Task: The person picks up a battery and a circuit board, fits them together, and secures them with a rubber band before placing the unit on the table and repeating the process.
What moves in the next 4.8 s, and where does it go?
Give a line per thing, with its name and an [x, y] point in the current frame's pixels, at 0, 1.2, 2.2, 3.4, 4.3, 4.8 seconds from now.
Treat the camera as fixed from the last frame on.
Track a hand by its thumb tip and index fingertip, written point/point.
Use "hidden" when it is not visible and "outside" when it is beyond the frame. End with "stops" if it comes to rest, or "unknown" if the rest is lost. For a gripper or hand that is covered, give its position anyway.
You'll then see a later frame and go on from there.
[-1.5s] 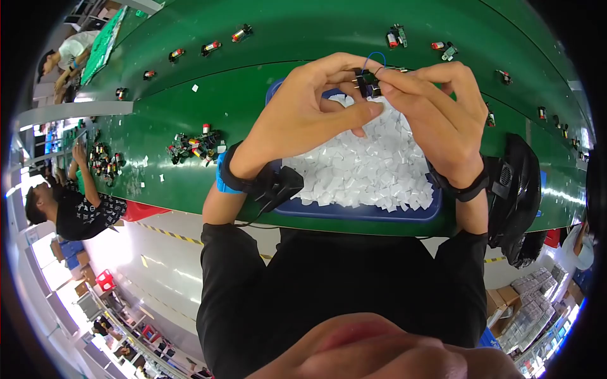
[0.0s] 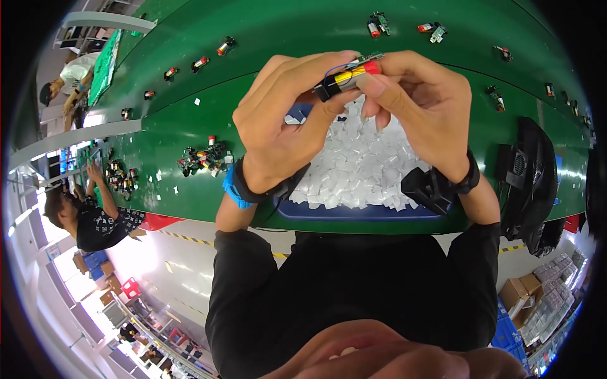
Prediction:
red-capped battery and circuit board unit: [347, 77] [255, 48] stops
red-capped battery and circuit board unit: [378, 25] [378, 23] [368, 48] [357, 66] stops
left hand: [346, 88]/[346, 56] [383, 9]/[370, 12] [352, 91]/[356, 74] [351, 83]/[354, 60] [352, 90]/[360, 65] [350, 88]/[356, 63]
right hand: [365, 82]/[357, 69] [364, 88]/[360, 76] [392, 65]/[392, 61] [377, 72]/[381, 62] [383, 81]/[385, 69] [388, 90]/[389, 76]

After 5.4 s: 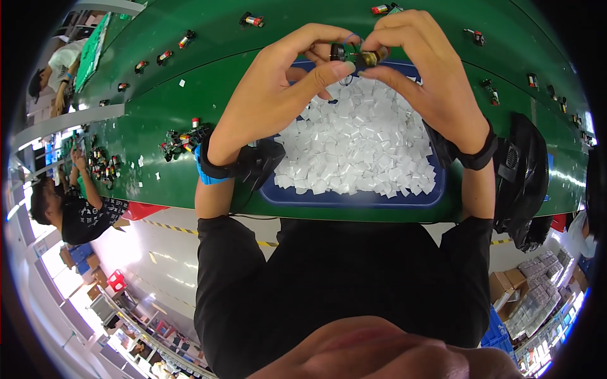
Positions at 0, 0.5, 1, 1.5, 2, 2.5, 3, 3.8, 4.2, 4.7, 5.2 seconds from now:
red-capped battery and circuit board unit: [358, 56] [348, 61] [349, 42] [349, 39] [348, 52] [343, 41] [302, 15] hidden hidden [258, 23] [258, 23]
red-capped battery and circuit board unit: [386, 9] [386, 9] [386, 9] [386, 9] [386, 9] [386, 9] [386, 9] [342, 33] [326, 46] [343, 38] [336, 51]
left hand: [345, 71]/[352, 41] [355, 71]/[361, 46] [353, 61]/[349, 33] [343, 60]/[334, 19] [343, 71]/[335, 27] [349, 60]/[341, 24] [308, 21]/[301, 15] [343, 23]/[342, 9] [336, 59]/[333, 40] [332, 62]/[330, 47] [321, 46]/[331, 51]
right hand: [376, 71]/[373, 42] [374, 76]/[372, 67] [375, 55]/[383, 31] [369, 58]/[367, 37] [368, 69]/[360, 47] [360, 55]/[347, 53] [459, 10]/[442, 4] [364, 47]/[366, 35] [353, 61]/[359, 52] [371, 54]/[374, 52] [368, 68]/[362, 61]

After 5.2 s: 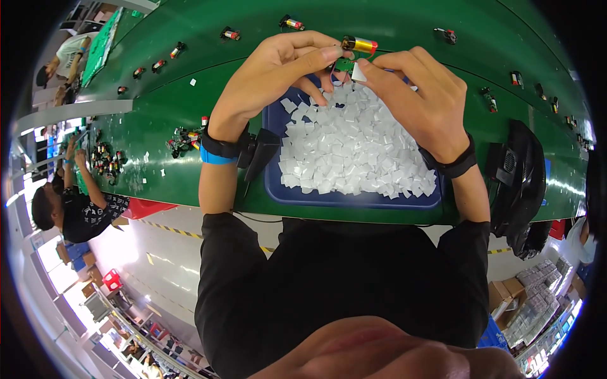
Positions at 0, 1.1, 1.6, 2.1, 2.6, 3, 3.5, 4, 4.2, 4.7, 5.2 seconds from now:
red-capped battery and circuit board unit: [353, 55] [363, 72] [351, 61] [365, 61] [375, 50] [384, 61] [375, 48] [361, 56] [336, 19] [286, 28] [286, 28]
red-capped battery and circuit board unit: [446, 36] [446, 36] [446, 36] [446, 36] [446, 36] [446, 36] [446, 36] [446, 36] [420, 27] [395, 69] [385, 87]
left hand: [338, 51]/[345, 56] [347, 60]/[350, 44] [355, 79]/[359, 49] [369, 79]/[368, 51] [369, 65]/[361, 31] [376, 73]/[372, 40] [373, 63]/[369, 34] [359, 49]/[362, 51] [344, 20]/[338, 26] [371, 51]/[364, 21] [383, 71]/[371, 60]
right hand: [378, 73]/[374, 67] [372, 84]/[365, 64] [381, 73]/[371, 63] [392, 71]/[391, 55] [387, 68]/[392, 43] [403, 69]/[394, 50] [394, 55]/[394, 30] [379, 60]/[377, 38] [417, 15]/[430, 5] [394, 55]/[387, 50] [367, 80]/[365, 43]

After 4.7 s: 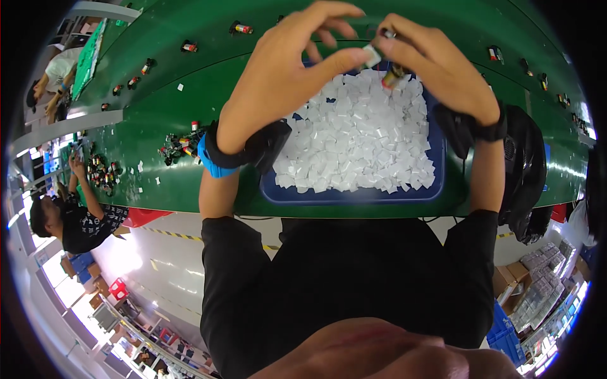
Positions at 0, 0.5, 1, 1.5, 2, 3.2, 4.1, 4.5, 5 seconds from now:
red-capped battery and circuit board unit: [387, 59] [378, 78] [381, 84] [375, 33] [383, 39] [367, 36] [351, 43] [383, 74] [387, 50]
left hand: [360, 41]/[352, 11] [374, 61]/[361, 52] [375, 87]/[366, 102] [367, 49]/[354, 59] [370, 61]/[354, 67] [343, 29]/[348, 27] [364, 45]/[349, 35] [382, 89]/[368, 59] [363, 66]/[351, 55]
right hand: [385, 45]/[378, 40] [358, 72]/[354, 34] [373, 121]/[348, 27] [382, 66]/[383, 49] [404, 62]/[403, 51] [404, 27]/[395, 11] [382, 50]/[371, 26] [395, 84]/[391, 66] [383, 56]/[386, 40]

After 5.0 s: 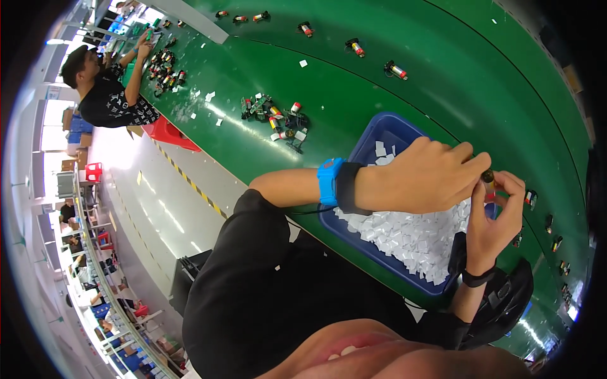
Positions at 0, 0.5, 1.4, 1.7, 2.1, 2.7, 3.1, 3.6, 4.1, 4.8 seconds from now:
red-capped battery and circuit board unit: [489, 182] [485, 199] [467, 169] [473, 173] [471, 146] [469, 155] [464, 154] [412, 76] [414, 75] [418, 73]
red-capped battery and circuit board unit: hidden hidden hidden hidden hidden hidden hidden hidden [276, 102] [498, 137]
left hand: [467, 180]/[467, 168] [478, 184]/[475, 185] [461, 178]/[476, 166] [459, 180]/[474, 158] [469, 160]/[479, 132] [470, 173]/[489, 151] [465, 165]/[475, 150] [408, 66]/[409, 53] [289, 102]/[290, 93] [484, 137]/[482, 132]
right hand: [481, 181]/[493, 174] [479, 197]/[495, 195] [479, 185]/[491, 177] [482, 190]/[488, 179] [488, 194]/[506, 181] [486, 178]/[483, 166] [485, 167]/[493, 155] [482, 172]/[486, 159] [493, 170]/[494, 161] [494, 164]/[505, 145]

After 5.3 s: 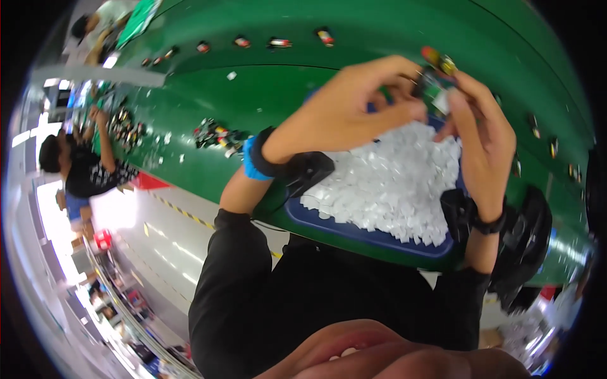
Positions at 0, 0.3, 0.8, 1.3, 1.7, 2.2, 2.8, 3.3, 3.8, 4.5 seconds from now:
red-capped battery and circuit board unit: [435, 78] [426, 73] [414, 97] [418, 113] [421, 117] [434, 128] [432, 111] [432, 111] [431, 98] [422, 99]
left hand: [422, 105]/[426, 82] [421, 93]/[419, 87] [415, 106]/[406, 108] [405, 110]/[404, 107] [407, 109]/[409, 99] [409, 129]/[424, 103] [416, 115]/[427, 101] [424, 125]/[428, 103] [426, 113]/[428, 72] [416, 110]/[426, 81]
right hand: [446, 102]/[438, 74] [437, 102]/[439, 70] [428, 122]/[435, 116] [443, 106]/[447, 76] [437, 128]/[444, 106] [440, 147]/[456, 130] [436, 132]/[451, 114] [440, 124]/[452, 108] [441, 125]/[445, 101] [441, 113]/[421, 103]

